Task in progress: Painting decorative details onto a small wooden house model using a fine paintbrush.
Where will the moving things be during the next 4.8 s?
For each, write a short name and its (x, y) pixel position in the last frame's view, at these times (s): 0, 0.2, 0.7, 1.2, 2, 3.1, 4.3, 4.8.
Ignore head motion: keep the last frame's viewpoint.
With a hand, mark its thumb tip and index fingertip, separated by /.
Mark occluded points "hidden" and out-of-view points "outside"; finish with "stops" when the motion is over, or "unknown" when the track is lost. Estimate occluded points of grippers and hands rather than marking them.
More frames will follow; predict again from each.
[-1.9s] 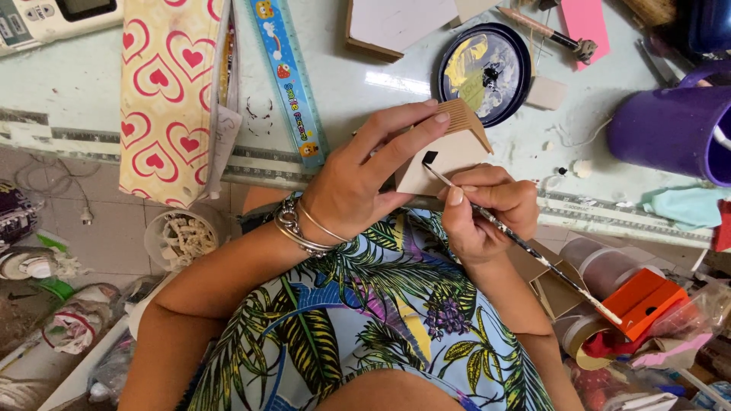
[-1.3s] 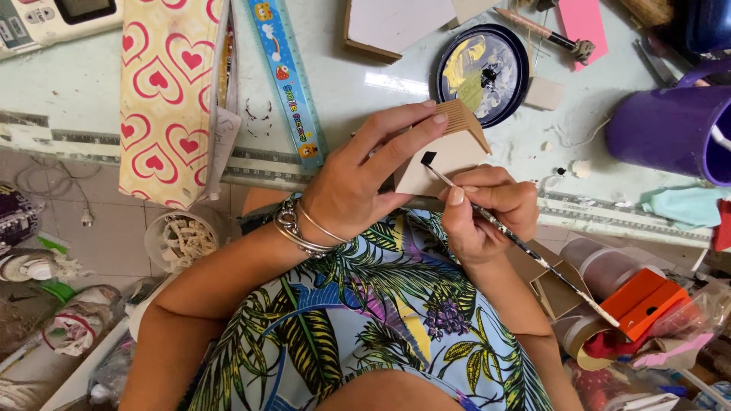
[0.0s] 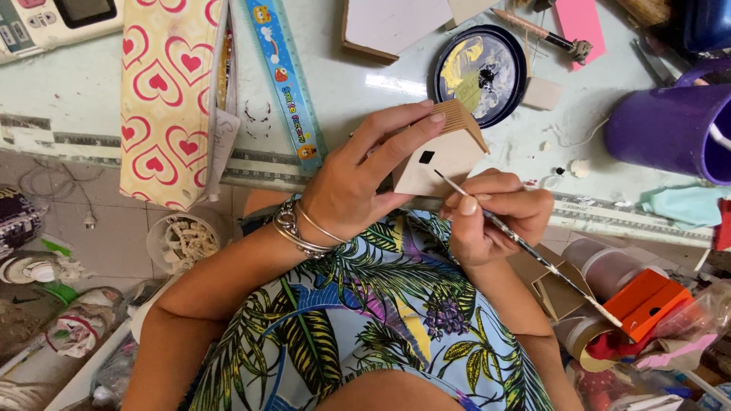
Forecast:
small wooden house model: (441, 152) (439, 154) (441, 158) (442, 161) (430, 155) (420, 150) (429, 146) (427, 146)
fine paintbrush with paint-speckled handle: (531, 253) (535, 249) (561, 176) (576, 159) (511, 193) (515, 245) (469, 252) (471, 252)
left hand: (419, 200)/(433, 121) (427, 194)/(433, 116) (424, 197)/(442, 123) (426, 202)/(441, 121) (441, 202)/(414, 131) (410, 191)/(419, 114) (432, 190)/(422, 119) (427, 189)/(421, 118)
right hand: (468, 194)/(474, 204) (511, 202)/(527, 210) (544, 151)/(554, 153) (524, 107)/(524, 110) (461, 177)/(513, 144) (464, 209)/(467, 212) (420, 206)/(435, 210) (422, 204)/(438, 210)

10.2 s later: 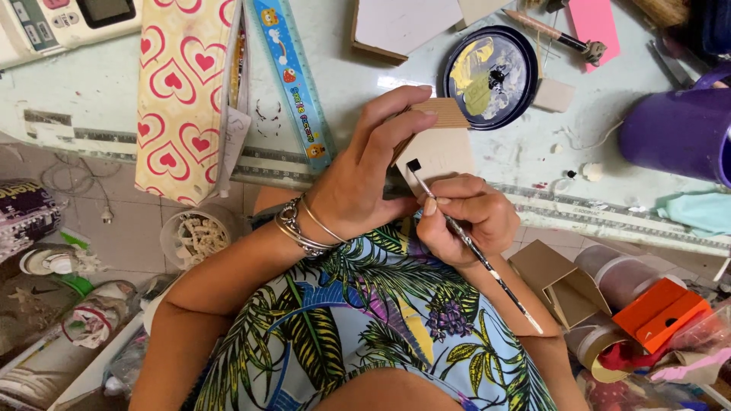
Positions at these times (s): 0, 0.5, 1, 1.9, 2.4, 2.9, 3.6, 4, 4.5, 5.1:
small wooden house model: (435, 146) (435, 146) (434, 145) (459, 156) (453, 137) stops
fine paintbrush with paint-speckled handle: (474, 249) (489, 254) (507, 248) (553, 239) (507, 261) (492, 259) (489, 258) (491, 257) (498, 257) (500, 256)
left hand: (437, 184)/(429, 117) (441, 193)/(430, 117) (444, 206)/(423, 110) (438, 195)/(447, 114) (425, 172)/(433, 119) stops
right hand: (429, 197)/(444, 210) (445, 210)/(449, 219) (475, 204)/(485, 204) (516, 202)/(526, 202) (467, 213)/(479, 222) (455, 203)/(467, 221) (453, 202)/(468, 214) (455, 203)/(473, 215) (461, 203)/(479, 215) (464, 202)/(481, 215)

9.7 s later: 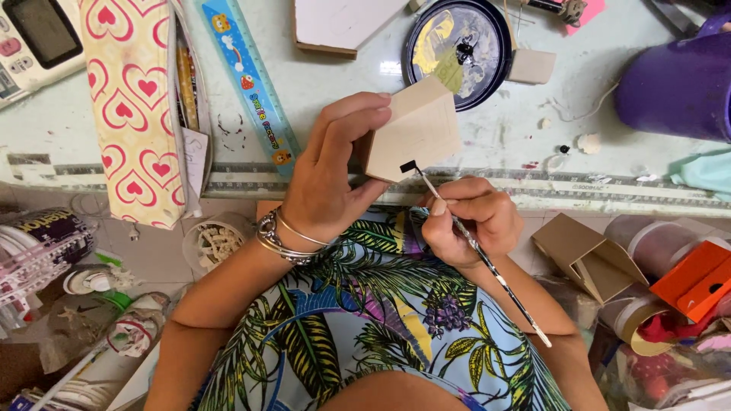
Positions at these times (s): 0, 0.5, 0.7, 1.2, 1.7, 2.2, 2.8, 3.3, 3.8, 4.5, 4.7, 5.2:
small wooden house model: (411, 129) (411, 130) (411, 130) (402, 131) (410, 140) (419, 149) (420, 147) (414, 140) (411, 142) stops
fine paintbrush with paint-speckled handle: (482, 256) (483, 256) (483, 256) (557, 211) outside outside outside (592, 137) (570, 135) stops
left hand: (390, 165)/(382, 114) (390, 165)/(382, 113) (389, 167)/(382, 113) (384, 175)/(377, 110) (394, 178)/(387, 120) (408, 181)/(401, 110) (405, 173)/(402, 113) (398, 178)/(397, 112) (396, 178)/(395, 112) (391, 179)/(392, 113) stops
right hand: (439, 196)/(459, 213) (439, 196)/(460, 213) (441, 197)/(461, 213) (523, 149)/(537, 160) outside outside outside (545, 95)/(549, 99) (516, 89)/(523, 93) (514, 92)/(517, 99) (511, 93)/(518, 100) (516, 91)/(522, 94)

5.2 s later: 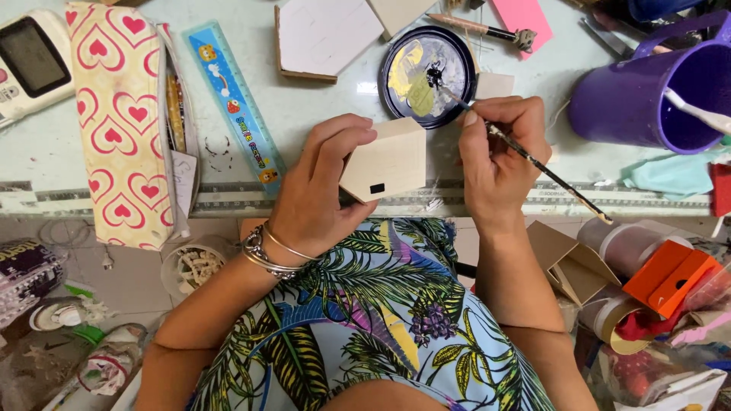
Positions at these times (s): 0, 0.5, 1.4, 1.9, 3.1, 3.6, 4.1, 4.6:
fine paintbrush with paint-speckled handle: (523, 153) (549, 199) (461, 249) (470, 249) (453, 246) (454, 260) (444, 257) (440, 256)
left hand: (369, 193)/(369, 134) (367, 195)/(367, 133) (376, 195)/(366, 142) (374, 193)/(374, 142) (392, 199)/(345, 139) (362, 197)/(366, 126) stops
right hand: (478, 113)/(483, 115) (505, 155)/(517, 153) (418, 204)/(443, 209) (432, 206)/(445, 207) (409, 219)/(428, 218) (410, 215)/(425, 218) (406, 207)/(421, 212) (408, 205)/(425, 214)

